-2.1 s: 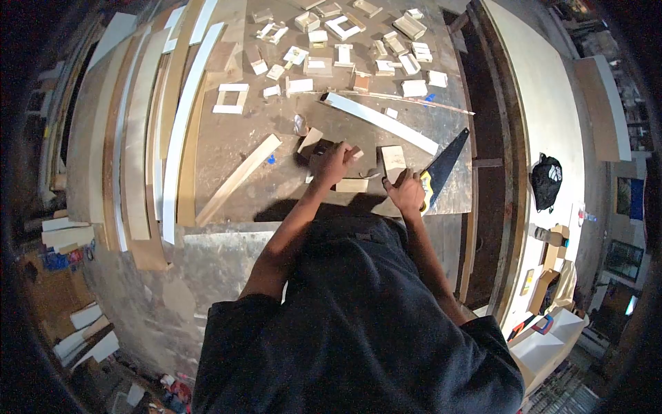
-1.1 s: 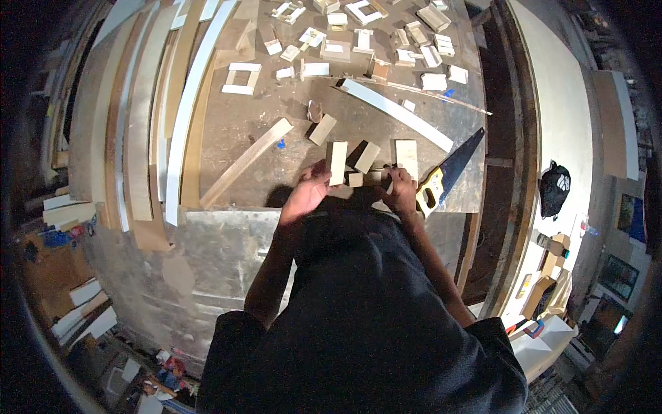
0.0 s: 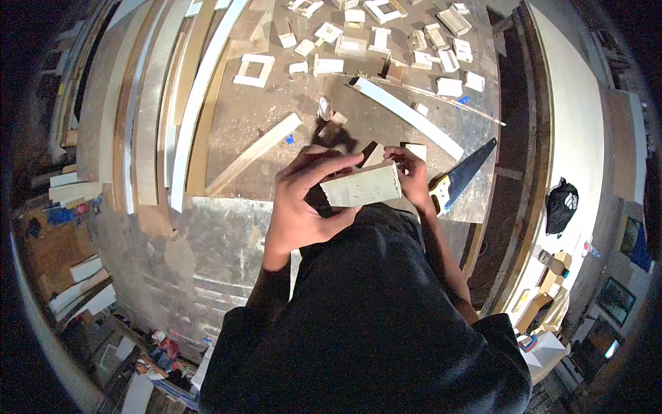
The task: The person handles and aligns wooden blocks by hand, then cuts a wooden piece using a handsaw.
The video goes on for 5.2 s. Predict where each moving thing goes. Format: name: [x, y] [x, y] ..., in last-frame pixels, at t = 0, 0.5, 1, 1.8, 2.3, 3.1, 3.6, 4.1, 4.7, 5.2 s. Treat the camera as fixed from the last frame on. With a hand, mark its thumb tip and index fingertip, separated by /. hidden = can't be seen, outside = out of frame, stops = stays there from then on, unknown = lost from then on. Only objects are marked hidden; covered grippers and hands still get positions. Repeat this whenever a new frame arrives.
narrow wooden block with rough edge: [370, 181] [370, 181] [370, 181] [370, 181] hidden hidden hidden [370, 183] [405, 190] [411, 227]
short wooden block with rough end: [332, 127] [332, 127] [341, 131] [316, 187] [345, 216] [388, 218] [396, 202] [334, 167] [328, 161] [323, 167]
pale rectangular wooden block: [362, 185] [381, 174] [375, 156] [381, 132] stops
left hand: [351, 203]/[360, 157] [344, 181]/[343, 142] [335, 145]/[327, 136] [299, 218]/[335, 171] [308, 210]/[385, 203] [393, 255]/[406, 194] [394, 225]/[399, 188] [338, 167]/[333, 173] [339, 167]/[330, 164] [405, 227]/[417, 221]
right hand: [385, 164]/[387, 153] [395, 177]/[401, 166] [386, 154]/[387, 154] [369, 166]/[368, 143] [355, 248]/[354, 196] [404, 239]/[440, 198] [403, 233]/[442, 201] [381, 198]/[385, 177] [411, 213]/[408, 195] [424, 226]/[435, 210]

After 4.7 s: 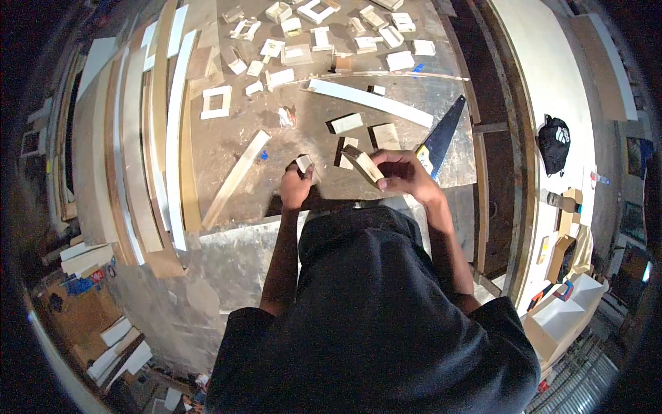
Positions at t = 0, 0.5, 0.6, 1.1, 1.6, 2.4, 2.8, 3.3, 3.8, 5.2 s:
handsaw with yellow handle: [440, 140] [440, 140] [440, 140] [440, 140] [444, 142] [540, 179] [516, 159] [500, 144] [516, 133] [508, 129]
narrow wooden block with rough edge: [364, 166] [364, 196] [370, 191] [392, 187] [427, 181] [510, 158] [485, 150] [483, 144] [492, 138] [491, 143]
left hand: [313, 167]/[305, 167] [352, 194]/[372, 187] [370, 204]/[381, 188] [391, 204]/[392, 170] [404, 191]/[415, 180] [501, 158]/[494, 151] [476, 149]/[473, 144] [475, 132]/[474, 123] [475, 121]/[472, 115] [473, 129]/[472, 135]
right hand: [376, 185]/[370, 170] [383, 191]/[383, 170] [385, 190]/[391, 159] [428, 166]/[432, 176] [407, 184]/[418, 174] [518, 193]/[519, 186] [492, 162]/[493, 162] [479, 153]/[480, 150] [504, 152]/[500, 155] [490, 150]/[489, 149]

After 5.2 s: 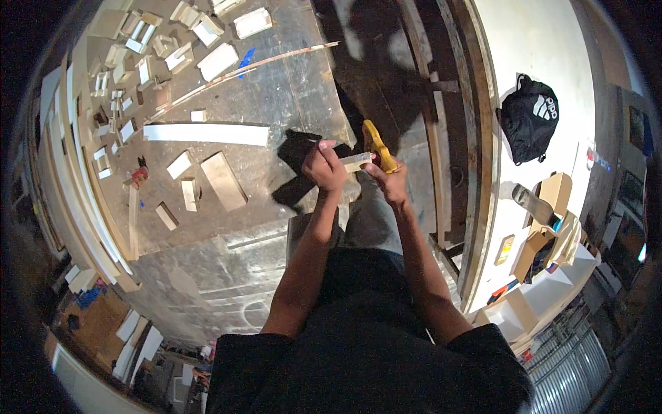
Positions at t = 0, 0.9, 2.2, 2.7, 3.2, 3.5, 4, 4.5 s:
handsaw with yellow handle: [374, 143] [375, 150] [368, 188] [369, 191] [372, 176] [369, 169] [369, 178] [365, 175]
left hand: [324, 140]/[332, 143] [334, 137]/[332, 126] [342, 139]/[334, 137] [344, 146]/[336, 135] [344, 129]/[334, 126] stops
right hand: [365, 165]/[369, 159] [364, 161]/[369, 165] [365, 231]/[372, 232] [363, 235]/[369, 238] [373, 204]/[375, 228] [368, 205]/[373, 210] [368, 226]/[374, 215] [364, 214]/[383, 207]

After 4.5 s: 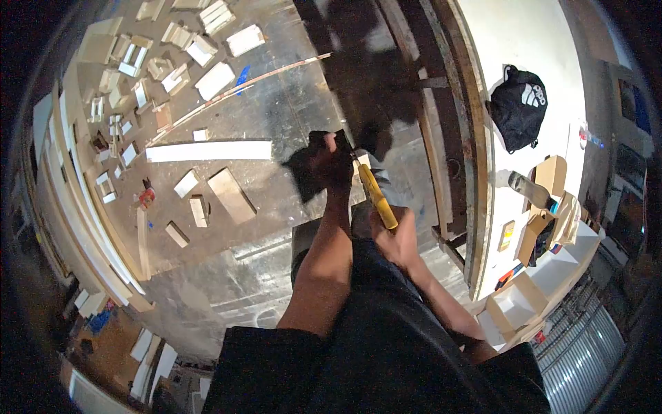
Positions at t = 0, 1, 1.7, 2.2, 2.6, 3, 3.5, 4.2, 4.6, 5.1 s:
handsaw with yellow handle: [368, 180] [383, 193] [384, 188] [383, 188] [384, 179] [378, 179] [374, 178] [386, 199] [390, 209] [385, 193]
right hand: [371, 217]/[387, 208] [388, 230]/[394, 233] [388, 226]/[395, 225] [390, 222]/[400, 217] [388, 215]/[402, 213] [386, 216]/[402, 212] [381, 218]/[399, 209] [393, 240]/[400, 244] [396, 247]/[402, 253] [395, 235]/[400, 238]

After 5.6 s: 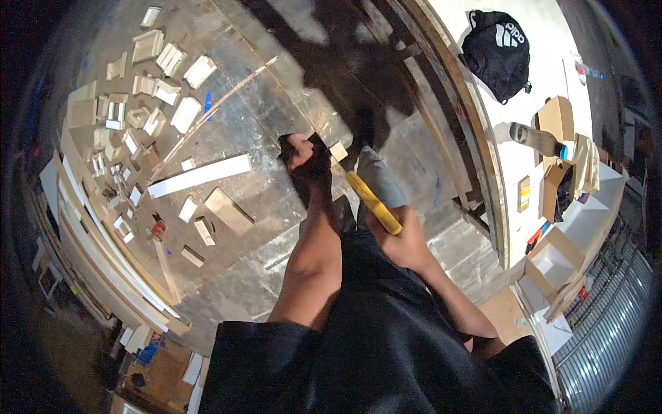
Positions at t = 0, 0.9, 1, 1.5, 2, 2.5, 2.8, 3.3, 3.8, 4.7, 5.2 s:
handsaw with yellow handle: [355, 182] [360, 190] [350, 180] [365, 193] [361, 198] [356, 190] [363, 199] [354, 192] [358, 178] [360, 186] [371, 197]
right hand: [369, 224]/[380, 223] [373, 232]/[381, 227] [369, 225]/[378, 221] [382, 235]/[386, 238] [373, 241]/[381, 240] [371, 231]/[378, 227] [380, 246]/[387, 247] [372, 235]/[375, 231] [378, 216]/[384, 219] [381, 231]/[388, 229] [385, 237]/[399, 229]

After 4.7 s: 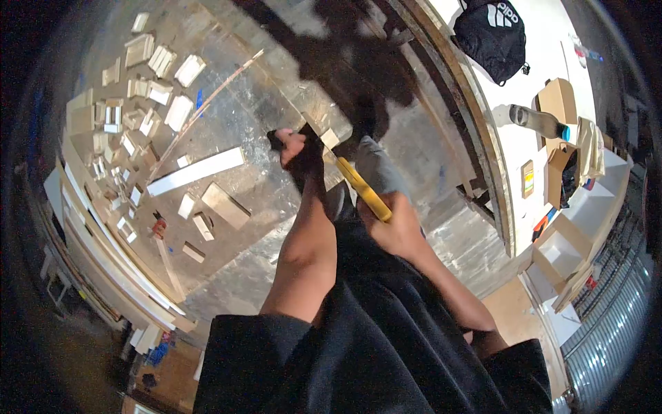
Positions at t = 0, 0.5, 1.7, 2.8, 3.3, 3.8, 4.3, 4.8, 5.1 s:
handsaw with yellow handle: [346, 171] [360, 182] [352, 185] [353, 184] [338, 164] [352, 170] [355, 177] [335, 149] [315, 132]
narrow wooden block with rough edge: [328, 140] [331, 137] [329, 140] [328, 141] [327, 142] [329, 140] [330, 142] [318, 129] [309, 116]
left hand: [305, 137]/[291, 133] [303, 135]/[290, 134] [301, 138]/[288, 135] [298, 134]/[289, 131] [300, 136]/[290, 133] [299, 136]/[290, 132] [299, 133]/[291, 129] [290, 124]/[278, 123] [280, 108]/[268, 108]
right hand: [370, 216]/[379, 215] [375, 223]/[391, 214] [366, 231]/[378, 229] [371, 231]/[374, 222] [359, 208]/[371, 209] [368, 213]/[377, 214] [370, 220]/[380, 223] [348, 187]/[360, 191] [328, 167]/[338, 169]

